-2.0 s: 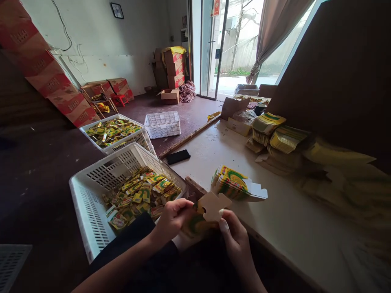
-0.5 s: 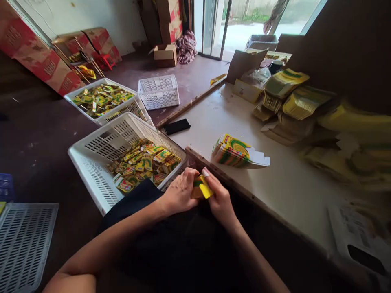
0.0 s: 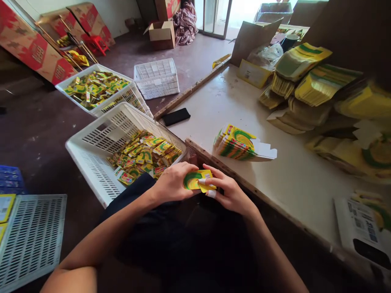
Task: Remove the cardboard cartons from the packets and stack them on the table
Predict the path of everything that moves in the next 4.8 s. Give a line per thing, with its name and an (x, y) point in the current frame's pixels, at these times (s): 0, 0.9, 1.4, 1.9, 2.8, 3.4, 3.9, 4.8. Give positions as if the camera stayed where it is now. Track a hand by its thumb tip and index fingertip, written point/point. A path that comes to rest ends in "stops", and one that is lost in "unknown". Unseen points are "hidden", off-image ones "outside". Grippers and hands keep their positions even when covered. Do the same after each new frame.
yellow and green carton: (243, 139) (241, 138) (179, 163) (177, 169) (197, 172) (195, 169) (197, 168) (191, 181)
left hand: (200, 190)/(199, 173) (189, 183)/(192, 166) (177, 150)/(191, 148) (179, 156)/(186, 162) (199, 167)/(197, 168) (199, 173)/(197, 155) (196, 166)/(198, 164) (197, 184)/(196, 160)
right hand: (205, 190)/(198, 183) (248, 152)/(250, 141) (192, 182)/(189, 174) (180, 193)/(187, 179) (206, 177)/(200, 177) (199, 184)/(197, 171) (201, 178)/(203, 180) (207, 186)/(201, 187)

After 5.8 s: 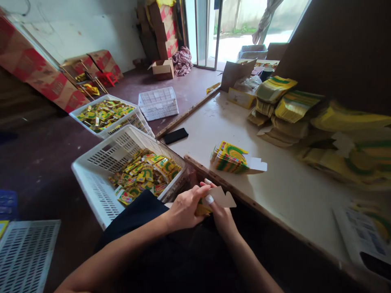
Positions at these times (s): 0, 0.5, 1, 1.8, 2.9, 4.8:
yellow and green carton: (211, 203) (197, 203) (203, 200) hidden hidden hidden
yellow and green carton: (236, 153) (236, 153) (236, 153) (236, 155) (177, 185) (209, 201)
left hand: (205, 213)/(210, 189) (199, 206)/(201, 186) (202, 211)/(204, 187) (174, 181)/(167, 155) (165, 178)/(183, 177) (201, 211)/(207, 194)
right hand: (207, 195)/(204, 181) (198, 205)/(195, 185) (206, 209)/(196, 204) (239, 162)/(242, 154) (177, 205)/(183, 190) unknown

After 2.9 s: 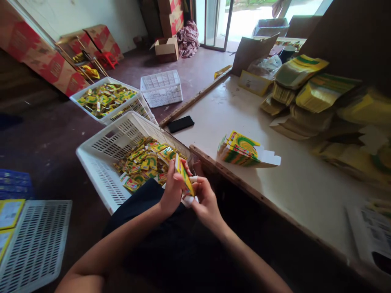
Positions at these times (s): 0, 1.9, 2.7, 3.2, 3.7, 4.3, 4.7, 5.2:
yellow and green carton: (185, 177) (216, 193) (209, 185) hidden hidden hidden hidden hidden
yellow and green carton: (247, 146) (247, 146) (247, 146) (245, 146) (216, 154) (186, 173) (201, 177) (209, 178)
left hand: (173, 169)/(190, 168) (206, 202)/(215, 186) (206, 196)/(210, 173) (188, 168)/(181, 144) (208, 189)/(206, 161) (181, 172)/(192, 168) (195, 176)/(203, 171) (206, 194)/(207, 172)

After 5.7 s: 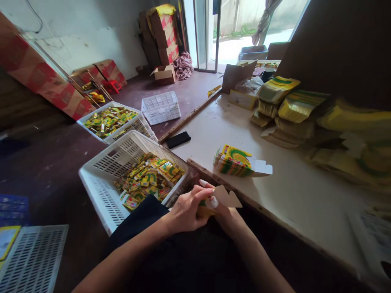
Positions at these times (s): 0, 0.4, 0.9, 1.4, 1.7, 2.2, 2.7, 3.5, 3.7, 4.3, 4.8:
yellow and green carton: (215, 203) (200, 202) (204, 199) (191, 184) (194, 184) (196, 189) (200, 183) (184, 175) hidden hidden hidden
yellow and green carton: (239, 156) (239, 156) (239, 156) (239, 156) (239, 156) (239, 156) (239, 156) (239, 156) (239, 157) (189, 182) (174, 190)
left hand: (206, 215)/(212, 193) (201, 215)/(205, 192) (202, 210)/(204, 185) (190, 194)/(191, 170) (193, 194)/(192, 168) (196, 199)/(198, 173) (194, 183)/(186, 175) (177, 176)/(176, 169) (162, 169)/(155, 156) (189, 190)/(199, 178) (159, 185)/(181, 183)
right hand: (209, 198)/(200, 182) (201, 210)/(199, 186) (210, 207)/(199, 203) (221, 185)/(224, 167) (218, 186)/(217, 167) (199, 198)/(193, 184) (208, 192)/(205, 186) (217, 181)/(223, 161) (243, 165)/(246, 155) (197, 198)/(205, 178) (176, 212)/(180, 192)

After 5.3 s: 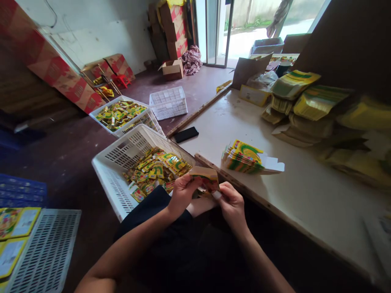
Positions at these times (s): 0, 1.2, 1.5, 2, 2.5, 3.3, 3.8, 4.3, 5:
yellow and green carton: (203, 181) (222, 200) (209, 196) (211, 195) hidden hidden hidden hidden hidden
yellow and green carton: (250, 152) (250, 152) (250, 152) (250, 152) (252, 153) (203, 174) (180, 182) (200, 177) (206, 179)
left hand: (204, 178)/(205, 179) (215, 213)/(221, 193) (212, 205)/(212, 183) (208, 206)/(215, 183) (194, 180)/(190, 159) (208, 187)/(210, 171) (178, 170)/(190, 173) (199, 172)/(202, 171) (205, 179)/(206, 182)
right hand: (214, 190)/(211, 194) (220, 195)/(210, 180) (211, 201)/(203, 190) (209, 205)/(202, 193) (259, 165)/(258, 155) (217, 188)/(222, 174) (184, 217)/(193, 194) (209, 191)/(209, 185) (212, 190)/(214, 192)

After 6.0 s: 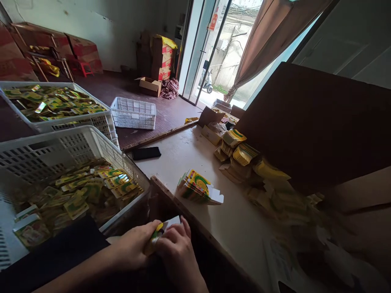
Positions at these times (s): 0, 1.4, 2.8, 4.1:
yellow and green carton: (201, 181) (201, 181) (198, 182) (142, 212)
left hand: (156, 257)/(165, 233) (156, 235)/(161, 217) (143, 211)/(146, 190) (133, 204)/(152, 200)
right hand: (154, 245)/(150, 241) (157, 236)/(152, 223) (203, 193)/(203, 185) (132, 238)/(148, 217)

